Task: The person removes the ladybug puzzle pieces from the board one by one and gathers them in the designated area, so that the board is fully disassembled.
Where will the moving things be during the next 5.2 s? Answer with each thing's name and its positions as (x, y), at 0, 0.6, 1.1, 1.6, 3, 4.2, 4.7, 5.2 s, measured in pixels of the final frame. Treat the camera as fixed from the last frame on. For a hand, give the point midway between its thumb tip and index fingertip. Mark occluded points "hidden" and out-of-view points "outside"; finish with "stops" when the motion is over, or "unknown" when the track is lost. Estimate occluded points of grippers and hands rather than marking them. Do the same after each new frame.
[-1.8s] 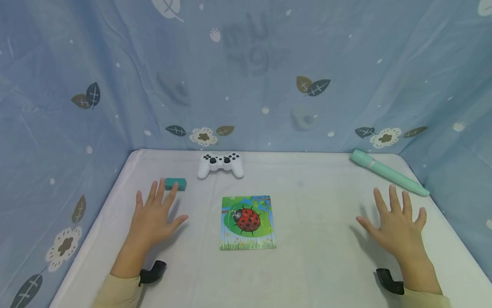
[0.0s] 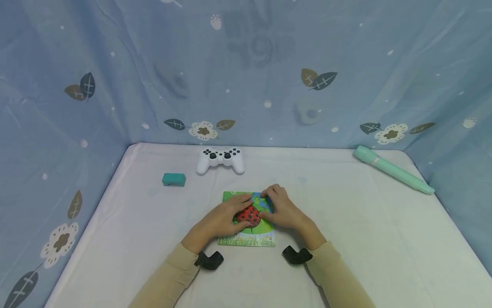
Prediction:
blue and green corner puzzle piece: (261, 200) (261, 201) (261, 200) (260, 200) (270, 195) (353, 197) stops
right hand: (261, 206) (262, 205) (261, 206) (260, 206) (274, 197) (357, 196) stops

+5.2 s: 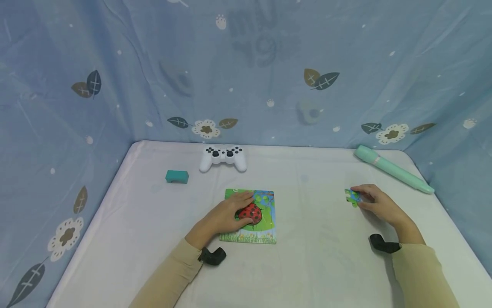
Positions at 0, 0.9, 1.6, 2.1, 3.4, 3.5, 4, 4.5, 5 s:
blue, green and red edge puzzle piece: hidden (249, 196) (249, 196) (249, 196) (251, 197) (252, 197) (258, 191) (294, 190) (321, 190)
right hand: (358, 197) (314, 196) (260, 201) (254, 201) (254, 200) (254, 199) (263, 192) (299, 192) (327, 191)

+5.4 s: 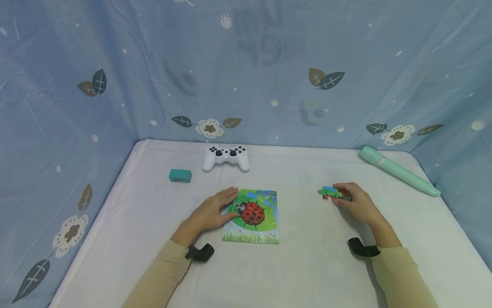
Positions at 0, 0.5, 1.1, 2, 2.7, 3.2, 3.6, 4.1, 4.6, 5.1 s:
green corner puzzle piece: (239, 196) (239, 196) (239, 196) (239, 196) (239, 196) (235, 196) (236, 197) (237, 197) (246, 194) (283, 187)
right hand: (336, 193) (337, 194) (320, 189) (248, 195) (240, 204) (240, 200) (240, 202) (240, 205) (251, 194) (288, 188)

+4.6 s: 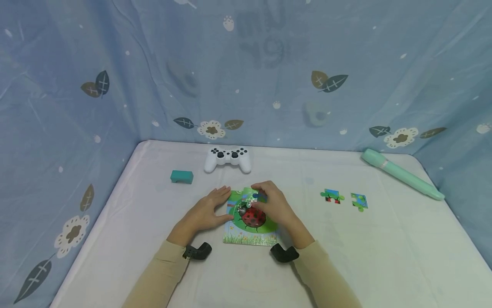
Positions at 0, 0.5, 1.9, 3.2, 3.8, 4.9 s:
green corner puzzle piece: (248, 196) (285, 189) (301, 191) stops
red and light green edge puzzle piece: (268, 217) (268, 217) (268, 217) (268, 217) (268, 216) (303, 208)
left hand: (233, 204) (233, 205) (232, 203) (257, 226) stops
right hand: (252, 196) (289, 190) (304, 192) (264, 220) (267, 219) (306, 210)

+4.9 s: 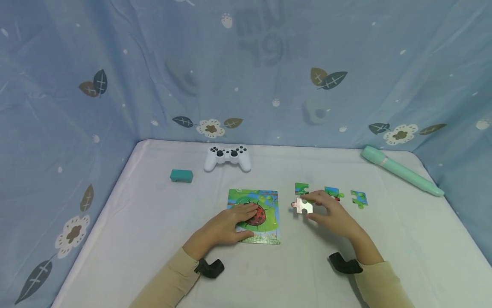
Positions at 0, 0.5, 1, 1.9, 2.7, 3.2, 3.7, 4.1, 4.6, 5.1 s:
red and light green edge puzzle piece: (303, 206) (352, 212) (364, 219) stops
right hand: (306, 208) (356, 212) (370, 218) (372, 218) (311, 213) (257, 213) (251, 215) (252, 213) stops

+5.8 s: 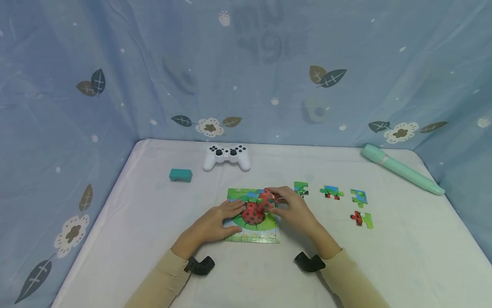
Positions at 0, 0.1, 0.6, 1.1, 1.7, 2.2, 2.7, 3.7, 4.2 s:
red black-spotted puzzle piece: (266, 200) (274, 199) (321, 211) (336, 214) stops
right hand: (269, 201) (277, 200) (325, 211) (341, 214) (341, 215) (332, 211) (294, 210) (242, 216) (240, 216)

